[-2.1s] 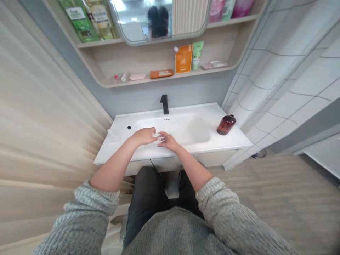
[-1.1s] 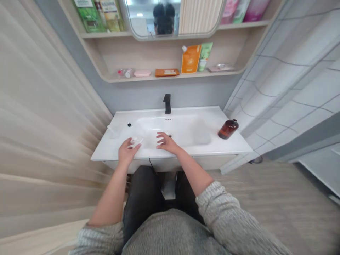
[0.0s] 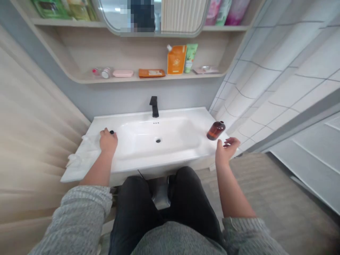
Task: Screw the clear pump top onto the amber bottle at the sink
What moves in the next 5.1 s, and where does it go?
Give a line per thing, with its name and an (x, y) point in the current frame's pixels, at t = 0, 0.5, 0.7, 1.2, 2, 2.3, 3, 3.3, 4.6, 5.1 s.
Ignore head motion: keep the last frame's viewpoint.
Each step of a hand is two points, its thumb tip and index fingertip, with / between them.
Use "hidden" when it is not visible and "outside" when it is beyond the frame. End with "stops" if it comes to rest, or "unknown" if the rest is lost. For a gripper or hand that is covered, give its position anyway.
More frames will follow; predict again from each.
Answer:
amber bottle: (216, 130) (217, 130) (215, 130) (183, 132) (153, 143) (154, 143) (153, 144) (153, 144) (144, 141) (107, 131)
small black cap: (112, 132) (113, 132) (113, 134) (137, 139) (145, 135) (150, 137) (151, 139) (150, 139) (138, 133) (101, 122)
left hand: (116, 134)/(108, 128) (114, 134)/(113, 133) (116, 135)/(114, 133) (140, 138)/(139, 139) (147, 137)/(145, 136) (152, 138)/(151, 137) (149, 138)/(148, 132) (149, 138)/(148, 133) (147, 139)/(140, 131) (113, 128)/(98, 118)
right hand: (218, 139)/(228, 137) (207, 133)/(225, 125) (208, 133)/(220, 127) (178, 136)/(186, 127) (151, 149)/(152, 138) (151, 149)/(152, 139) (151, 151)/(151, 140) (151, 151)/(151, 139) (149, 148)/(151, 132) (153, 143)/(152, 139)

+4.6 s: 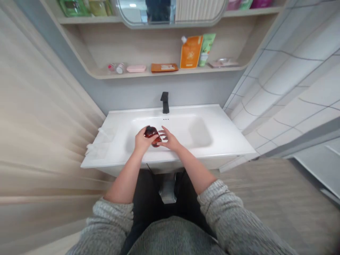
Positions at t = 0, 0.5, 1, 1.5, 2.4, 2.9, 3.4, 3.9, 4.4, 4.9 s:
amber bottle: (153, 136) (120, 124) (118, 125) stops
small black cap: (148, 128) (114, 116) (112, 116) stops
clear plastic bottle: (99, 151) (99, 151) (99, 151) (99, 151) (156, 142) (169, 140) stops
white pump top with tube: (90, 147) (90, 147) (90, 147) (90, 147) (146, 139) (161, 138) (160, 138) stops
left hand: (156, 134)/(150, 126) (125, 122)/(112, 112) (130, 124)/(124, 115) (143, 143)/(142, 147) (156, 143)/(150, 135) (164, 139)/(164, 134) (166, 140)/(163, 132) (166, 140)/(160, 131) stops
right hand: (158, 144)/(160, 128) (162, 139)/(161, 135) (163, 138)/(162, 135) (162, 138)/(168, 143) (160, 148)/(158, 136) (168, 148)/(167, 136) stops

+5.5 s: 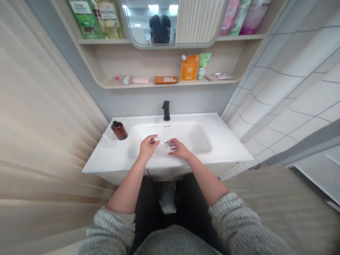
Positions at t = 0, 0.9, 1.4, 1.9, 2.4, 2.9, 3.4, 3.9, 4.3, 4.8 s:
amber bottle: (119, 130) (119, 130) (119, 130) (121, 130) (124, 131) (143, 140) (156, 142) (162, 145) stops
small black cap: (115, 123) (115, 123) (115, 123) (115, 123) (120, 123) (139, 134) (152, 138) (160, 141) stops
clear plastic bottle: (171, 147) (172, 145) (171, 145) (171, 144) (206, 138) (222, 141) stops
white pump top with tube: (156, 140) (114, 154) (108, 155) stops
left hand: (159, 141)/(158, 136) (119, 153)/(116, 153) (111, 155)/(108, 153) (124, 129)/(113, 120) (127, 130)/(119, 122) (148, 142)/(140, 130) (160, 144)/(154, 136) (164, 144)/(163, 137) (162, 142)/(158, 141) (162, 144)/(159, 137)
right hand: (168, 155)/(170, 144) (170, 152)/(172, 142) (169, 152)/(173, 142) (168, 151)/(173, 142) (198, 140)/(206, 134) (219, 142)/(227, 137) (167, 154)/(167, 141) (160, 153)/(162, 143) stops

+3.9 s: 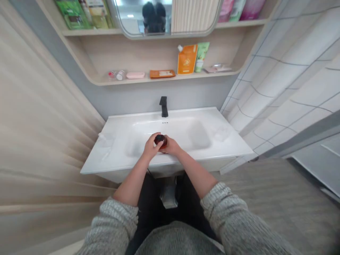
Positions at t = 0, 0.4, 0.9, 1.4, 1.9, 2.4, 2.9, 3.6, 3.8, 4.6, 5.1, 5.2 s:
small black cap: (159, 138) (158, 139) (159, 138) (158, 138) (158, 138) (158, 138) (158, 137) (157, 138) (157, 138) (149, 135) (122, 136) (121, 135)
left hand: (162, 141)/(161, 134) (160, 139)/(157, 139) (161, 141)/(157, 134) (157, 140)/(155, 135) (157, 140)/(154, 134) (159, 140)/(156, 133) (159, 139)/(158, 136) (158, 140)/(158, 136) (159, 139)/(157, 137) (151, 136)/(151, 133) (124, 136)/(122, 134) (123, 135)/(122, 134)

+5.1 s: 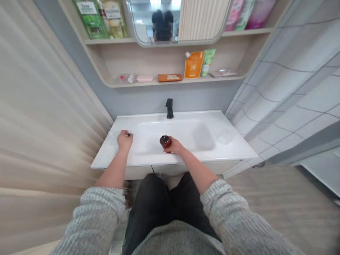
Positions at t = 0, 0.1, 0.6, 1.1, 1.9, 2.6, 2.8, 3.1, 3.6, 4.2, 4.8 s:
amber bottle: (166, 142) (166, 142) (165, 142) (166, 141) (160, 140) stops
clear plastic bottle: (225, 137) (225, 137) (225, 137) (225, 137) (225, 137) (228, 138) (225, 134) (194, 133) (175, 140) stops
left hand: (131, 135)/(129, 133) (130, 134)/(129, 133) (130, 135)/(131, 129) (169, 147)/(164, 136) (166, 143)/(160, 135) (164, 141)/(157, 134) (163, 141)/(156, 134) (162, 140)/(155, 134) (163, 141)/(155, 133) (162, 141)/(155, 133) (164, 143)/(158, 134)
right hand: (164, 151)/(166, 142) (164, 151)/(166, 142) (164, 152)/(166, 141) (164, 150)/(165, 138) (167, 145)/(167, 134) (222, 139)/(231, 131) (217, 137)/(226, 131) (189, 138)/(195, 129) (173, 145)/(176, 136) (171, 147)/(173, 137) (171, 148)/(173, 138)

